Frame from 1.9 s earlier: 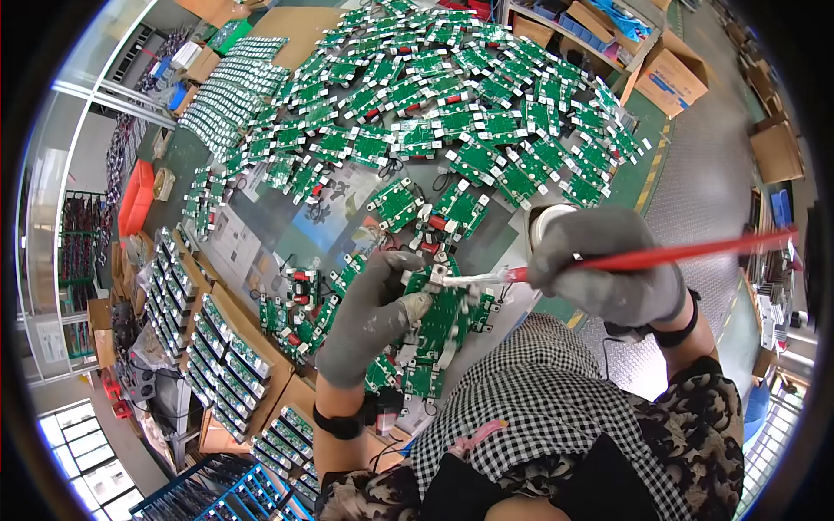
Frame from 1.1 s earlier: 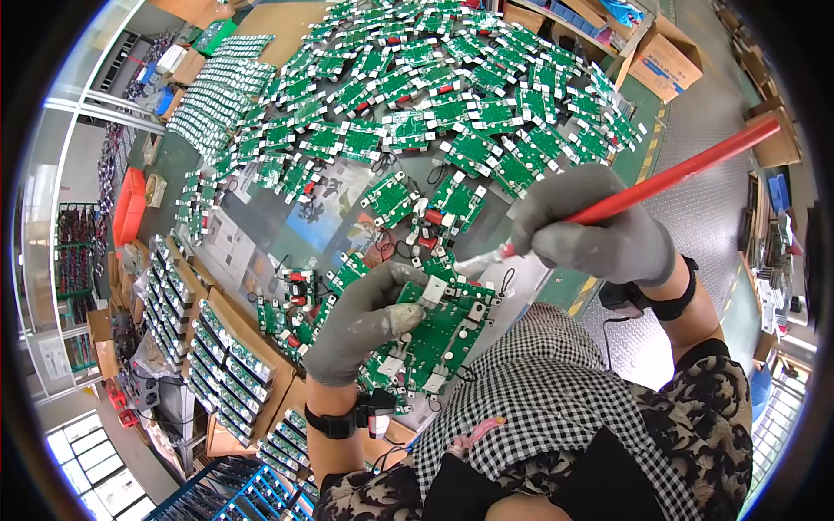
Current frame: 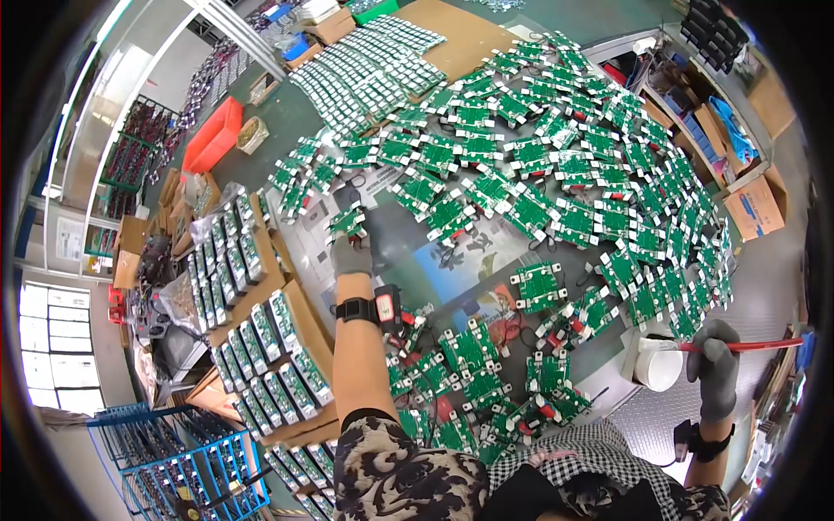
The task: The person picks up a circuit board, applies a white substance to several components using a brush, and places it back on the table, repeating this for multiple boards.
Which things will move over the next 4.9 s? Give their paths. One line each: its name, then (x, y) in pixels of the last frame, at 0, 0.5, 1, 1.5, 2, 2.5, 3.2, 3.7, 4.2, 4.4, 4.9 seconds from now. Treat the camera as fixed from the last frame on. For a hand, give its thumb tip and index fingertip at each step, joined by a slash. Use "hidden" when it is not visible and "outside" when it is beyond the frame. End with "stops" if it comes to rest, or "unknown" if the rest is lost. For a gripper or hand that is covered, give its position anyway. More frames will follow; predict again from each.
red-handled brush: (723, 346) (724, 339) (734, 398) (703, 381) (716, 419) (680, 435) (720, 452) (705, 474) (692, 494) (691, 494) (735, 458)
green circuit board: (345, 221) (368, 200) stops
green circuit board: (538, 287) (538, 287) (545, 295) (503, 325) (660, 397) (664, 432) (660, 438) (665, 446) (667, 455) (666, 455) (647, 483)
left hand: (340, 227)/(345, 224) (404, 253)/(396, 240) (543, 286)/(528, 279) (478, 315)/(490, 309) (646, 410)/(629, 367) (643, 442)/(623, 393) (621, 442)/(600, 395) (613, 446)/(594, 403) (614, 441)/(592, 400) (611, 441)/(589, 402) (610, 452)/(615, 397)
right hand: (713, 340)/(701, 343) (716, 333)/(704, 335) (722, 387)/(713, 384) (688, 373)/(679, 373) (701, 418)/(709, 399) (654, 435)/(683, 431) (717, 449)/(707, 441) (693, 469)/(692, 469) (674, 487)/(673, 489) (674, 489)/(675, 493) (714, 462)/(707, 458)

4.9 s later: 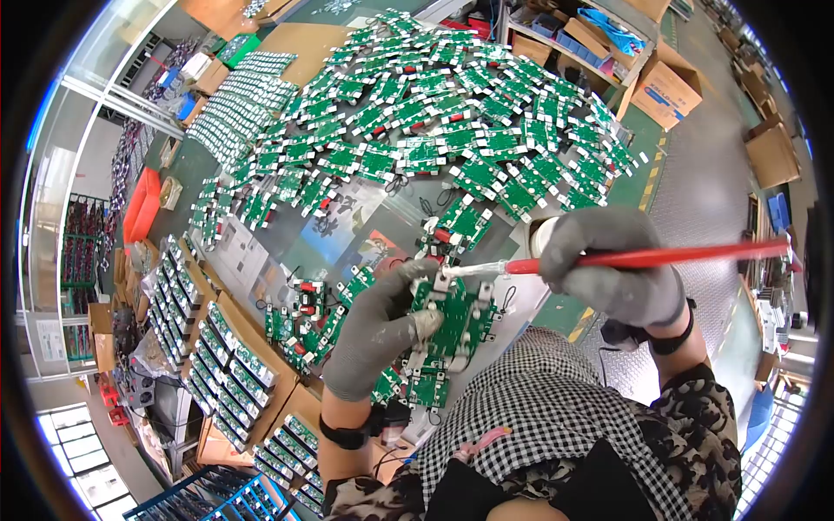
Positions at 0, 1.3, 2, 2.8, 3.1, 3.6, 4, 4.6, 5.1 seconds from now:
red-handled brush: (619, 260) (584, 235) (584, 180) (597, 199) (661, 234) (621, 239) (623, 243) (633, 264) (636, 294)
green circuit board: (450, 317) (407, 303) (235, 249) (225, 219) hidden hidden hidden hidden hidden
green circuit board: (308, 296) (308, 296) (308, 296) (306, 293) (300, 287) (245, 287) (381, 273) (455, 303) (450, 311)
left hand: (433, 310)/(427, 259) (409, 326)/(416, 281) (244, 261)/(243, 257) (306, 302)/(290, 292) (305, 292)/(299, 280) (243, 296)/(238, 283) (390, 279)/(380, 260) (461, 324)/(456, 288) (447, 329)/(440, 293)
right hand: (580, 276)/(554, 271) (522, 282)/(509, 286) (568, 181)/(570, 195) (586, 195)/(582, 206) (638, 232)/(628, 230) (596, 229)/(586, 234) (607, 227)/(592, 234) (619, 264)/(600, 267) (608, 293)/(596, 293)

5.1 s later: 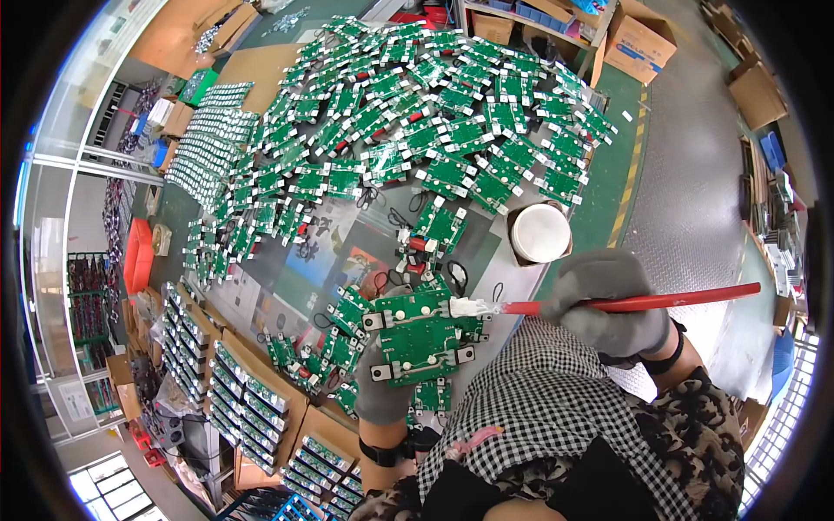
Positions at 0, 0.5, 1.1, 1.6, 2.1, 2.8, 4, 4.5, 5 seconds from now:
red-handled brush: (607, 306) (593, 319) (541, 343) (546, 333) (529, 301) (430, 247) (461, 241) (613, 242) (596, 232)
green circuit board: (420, 333) (398, 326) (415, 316) (410, 318) (406, 325) (275, 297) (206, 294) hidden hidden
left hand: (424, 347)/(412, 313) (386, 341)/(393, 306) (429, 336)/(413, 298) (391, 314)/(398, 278) (396, 324)/(406, 284) (291, 305)/(291, 286) (287, 322)/(281, 309) (346, 310)/(326, 288) (334, 311)/(328, 304)
right hand: (574, 307)/(559, 310) (564, 332)/(550, 334) (513, 350)/(497, 354) (513, 345)/(501, 349) (512, 308)/(495, 309) (425, 246)/(431, 250) (451, 236)/(466, 238) (591, 235)/(578, 227) (566, 227)/(559, 231)

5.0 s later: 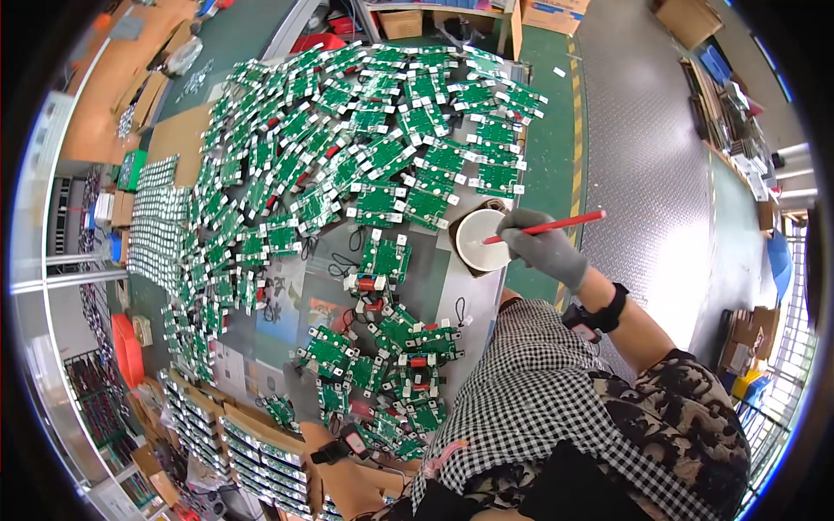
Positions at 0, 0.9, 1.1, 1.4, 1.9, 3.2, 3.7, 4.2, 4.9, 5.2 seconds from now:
red-handled brush: (541, 228) (517, 322) (525, 334) (532, 324) (537, 335) (506, 384) (498, 353) (491, 286) (461, 276) (534, 264)
green circuit board: (328, 350) (397, 403) (391, 418) (392, 415) (379, 414) (321, 362) (321, 363) (245, 371) (233, 376) (233, 376)
left hand: (312, 365)/(305, 359) (376, 382)/(380, 362) (381, 393)/(388, 377) (377, 396)/(381, 377) (359, 389)/(361, 372) (317, 400)/(304, 362) (315, 403)/(300, 368) (249, 385)/(249, 376) (260, 391)/(255, 384) (277, 405)/(268, 403)
right hand: (506, 233)/(501, 237) (491, 350)/(474, 353) (489, 369)/(473, 363) (491, 363)/(475, 361) (491, 371)/(476, 371) (462, 389)/(447, 386) (464, 354)/(445, 358) (466, 282)/(459, 290) (440, 271)/(438, 276) (506, 258)/(495, 262)

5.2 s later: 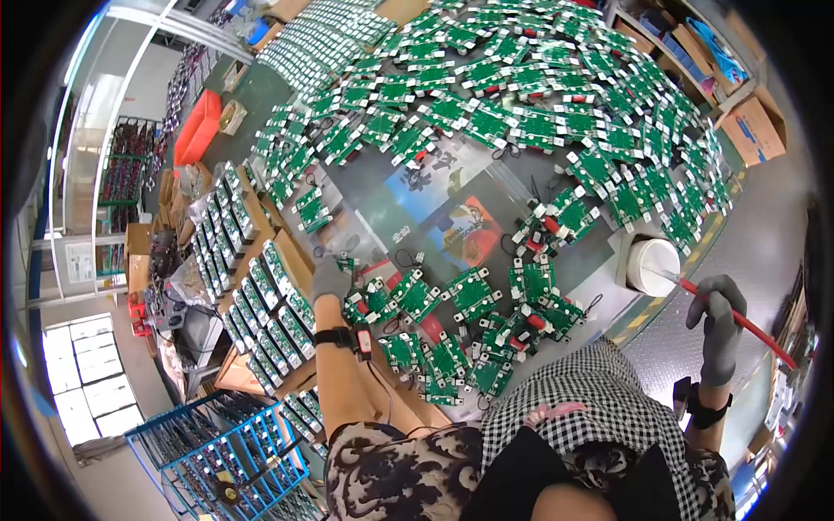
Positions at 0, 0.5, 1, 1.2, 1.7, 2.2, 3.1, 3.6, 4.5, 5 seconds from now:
red-handled brush: (727, 310) (739, 328) (725, 306) (717, 301) (704, 291) (733, 331) (728, 341) (732, 351) (708, 378) (718, 352)
green circuit board: hidden hidden hidden hidden (316, 278) (596, 340) (574, 368) (563, 355) (580, 252) (562, 262)
left hand: (342, 268)/(332, 259) (354, 302)/(368, 278) (356, 314)/(362, 302) (342, 322)/(350, 304) (298, 297)/(286, 278) (592, 316)/(606, 285) (583, 346)/(590, 318) (571, 326)/(581, 294) (578, 294)/(541, 247) (553, 297)/(522, 251)
right hand: (718, 292)/(702, 290) (737, 311)/(725, 307) (718, 291)/(707, 287) (703, 288)/(694, 284) (699, 276)/(686, 273) (745, 329)/(723, 324) (708, 351)/(700, 345) (707, 361)/(702, 360) (692, 369)/(686, 366) (701, 343)/(695, 337)

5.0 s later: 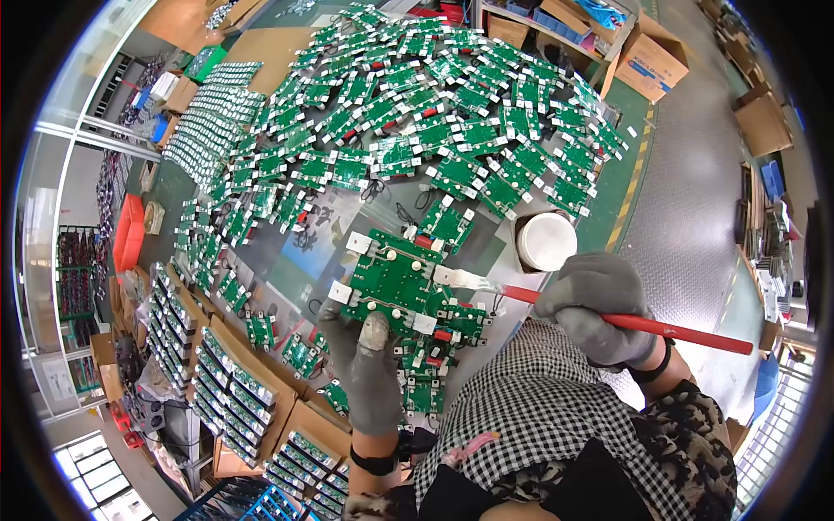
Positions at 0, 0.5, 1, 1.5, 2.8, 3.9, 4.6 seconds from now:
red-handled brush: (594, 314) (581, 291) (629, 248) (633, 252) (624, 258) (618, 315) (574, 332)
green circuit board: (394, 283) (331, 258) (342, 212) stops
green circuit board: (430, 294) (430, 294) (430, 294) (437, 294) (440, 303) (422, 309) (452, 301)
left hand: (376, 319)/(349, 286) (329, 274)/(324, 266) (362, 295)/(355, 288) (438, 257)/(403, 237) (464, 327)/(457, 296) (451, 346)/(427, 293) (456, 332)/(451, 296)
right hand: (567, 312)/(552, 309) (556, 287)/(540, 288) (607, 239)/(591, 240) (611, 243)/(595, 243) (639, 246)/(606, 252) (592, 321)/(577, 319) (548, 340)/(537, 343)

